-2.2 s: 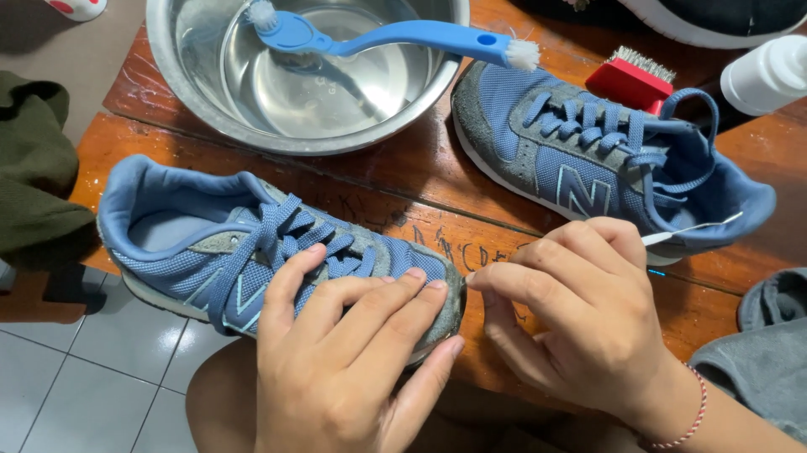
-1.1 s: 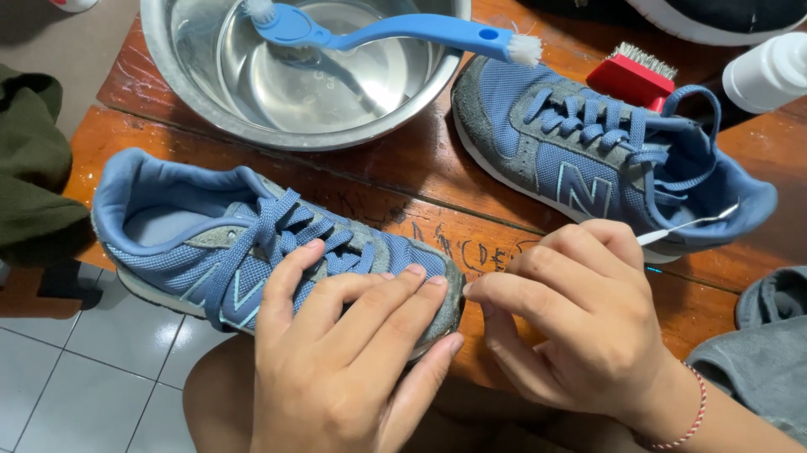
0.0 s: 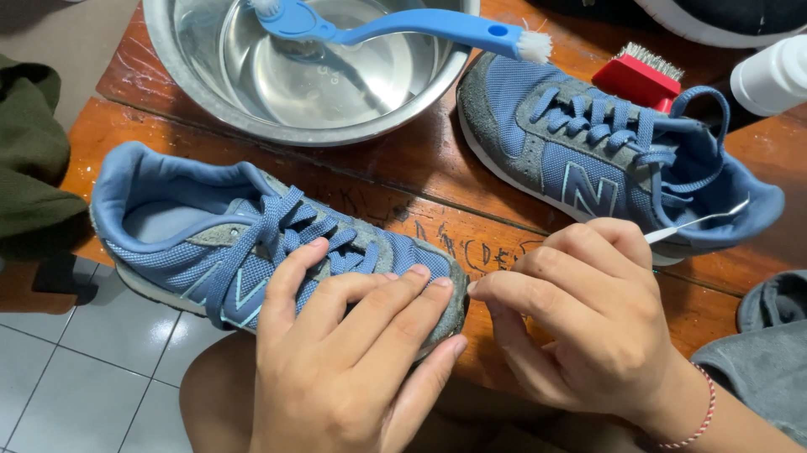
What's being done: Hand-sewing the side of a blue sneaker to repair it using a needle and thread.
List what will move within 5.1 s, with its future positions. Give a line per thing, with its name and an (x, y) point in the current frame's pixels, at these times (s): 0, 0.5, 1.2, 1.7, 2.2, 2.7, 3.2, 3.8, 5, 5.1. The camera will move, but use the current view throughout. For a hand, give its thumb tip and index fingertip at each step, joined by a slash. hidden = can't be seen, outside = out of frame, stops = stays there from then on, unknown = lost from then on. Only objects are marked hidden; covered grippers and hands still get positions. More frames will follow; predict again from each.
blue New Balance sneaker: (264, 247) (263, 246) (257, 245) (251, 245) (253, 243) (253, 244) (252, 243) (247, 246) (255, 244) (255, 244)
thin metal pick tool with white handle: (657, 235) (656, 238) (640, 235) (623, 233) (638, 236) (643, 232) (667, 229) (645, 237) (660, 233) (657, 236)
left hand: (461, 325)/(446, 289) (457, 324)/(446, 291) (454, 324)/(441, 289) (444, 326)/(436, 286) (449, 323)/(438, 286) (447, 324)/(438, 288) (447, 324)/(433, 289) (438, 325)/(426, 292) (451, 323)/(440, 290) (452, 324)/(440, 290)
right hand: (493, 286)/(480, 290) (491, 278)/(483, 286) (488, 297)/(477, 296) (488, 293)/(473, 302) (487, 274)/(477, 287) (484, 291)/(476, 300) (510, 311)/(494, 318) (493, 313)/(482, 311) (502, 275)/(494, 289) (503, 288)/(483, 299)

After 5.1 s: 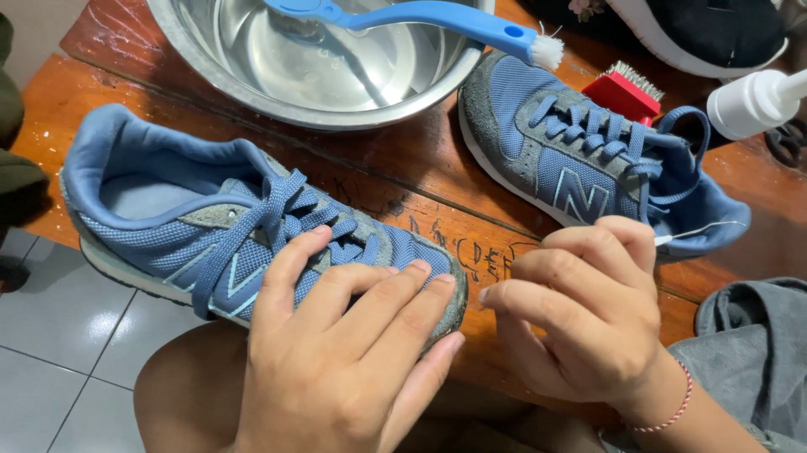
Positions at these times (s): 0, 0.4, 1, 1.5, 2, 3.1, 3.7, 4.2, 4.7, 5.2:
blue New Balance sneaker: (256, 228) (258, 228) (258, 226) (258, 225) (259, 225) (269, 241) (278, 213) (271, 232) (283, 238) (271, 230)
thin metal pick tool with white handle: (662, 240) (663, 244) (665, 241) (661, 246) (661, 241) (727, 239) (689, 241) (672, 237) (695, 260) (658, 241)
left hand: (458, 319)/(448, 285) (458, 320)/(449, 287) (461, 319)/(448, 285) (458, 318)/(449, 284) (459, 318)/(449, 284) (457, 303)/(459, 307) (484, 284)/(444, 191) (458, 318)/(437, 237) (485, 332)/(447, 250) (465, 288)/(451, 245)
right hand: (510, 285)/(487, 295) (511, 286)/(488, 297) (507, 281)/(489, 292) (505, 302)/(489, 299) (505, 290)/(489, 298) (539, 254)/(528, 275) (523, 251)/(508, 255) (518, 257)/(502, 258) (522, 266)/(507, 260) (503, 270)/(490, 264)

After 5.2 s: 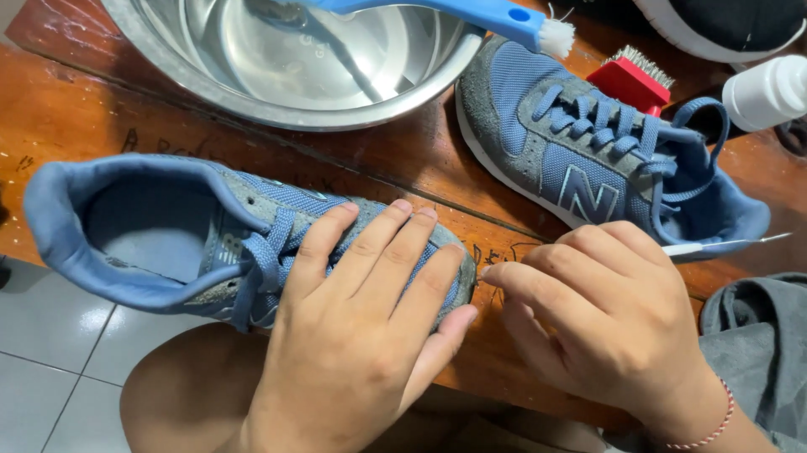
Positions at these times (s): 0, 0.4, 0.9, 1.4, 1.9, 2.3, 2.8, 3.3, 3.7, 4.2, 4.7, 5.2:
blue New Balance sneaker: (252, 243) (249, 238) (253, 239) (255, 240) (254, 241) (253, 239) (281, 249) (295, 265) (331, 280) (352, 413) (284, 377) (326, 348)
thin metal pick tool with white handle: (681, 250) (671, 231) (660, 238) (649, 247) (654, 249) (645, 243) outside outside outside outside outside outside
left hand: (468, 300)/(452, 254) (462, 293)/(444, 248) (462, 291)/(443, 248) (463, 293)/(446, 247) (443, 332)/(449, 251) (401, 329)/(440, 259) (427, 327)/(448, 243) (353, 282)/(394, 206) (343, 309)/(456, 216) (483, 340)/(527, 288) (361, 401)/(445, 252) (361, 379)/(424, 303)
right hand: (509, 279)/(494, 272) (507, 260)/(501, 273) (504, 256)/(496, 260) (506, 265)/(485, 262) (513, 263)/(491, 262) (508, 294)/(491, 298) (609, 273)/(593, 275) (714, 318)/(696, 327) (783, 372)/(764, 379) (792, 347)/(802, 372) (762, 312)/(784, 344) (745, 358)/(718, 371)

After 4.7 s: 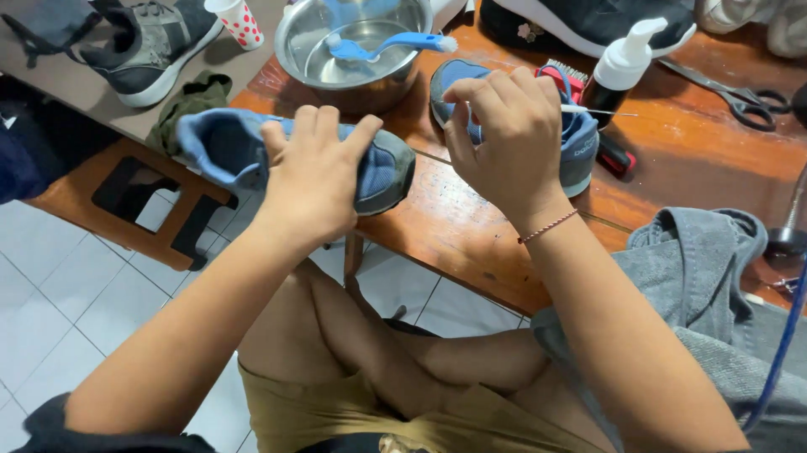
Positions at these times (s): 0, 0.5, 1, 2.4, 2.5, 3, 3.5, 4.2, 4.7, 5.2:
blue New Balance sneaker: (296, 160) (316, 156) (330, 147) (308, 155) (304, 146) (298, 144) (302, 151) (300, 143) (301, 152) (299, 152)
thin metal pick tool with white handle: (570, 108) (552, 112) (539, 107) (479, 108) (474, 109) (471, 107) (476, 112) (481, 118) (473, 121) (471, 123)
left hand: (334, 207)/(375, 124) (335, 191)/(364, 150) (369, 214)/(402, 159) (364, 180)/(389, 154) (361, 165)/(380, 138) (356, 182)/(378, 135) (357, 208)/(378, 145) (358, 196)/(375, 141) (367, 203)/(379, 138) (371, 203)/(380, 139)
right hand: (465, 103)/(456, 103) (444, 112)/(442, 124) (439, 116)/(429, 122) (422, 125)/(405, 129) (422, 129)/(405, 129) (397, 149)/(397, 146) (413, 151)/(394, 144) (405, 147)/(397, 139) (406, 152)/(397, 143) (409, 154)/(401, 147)

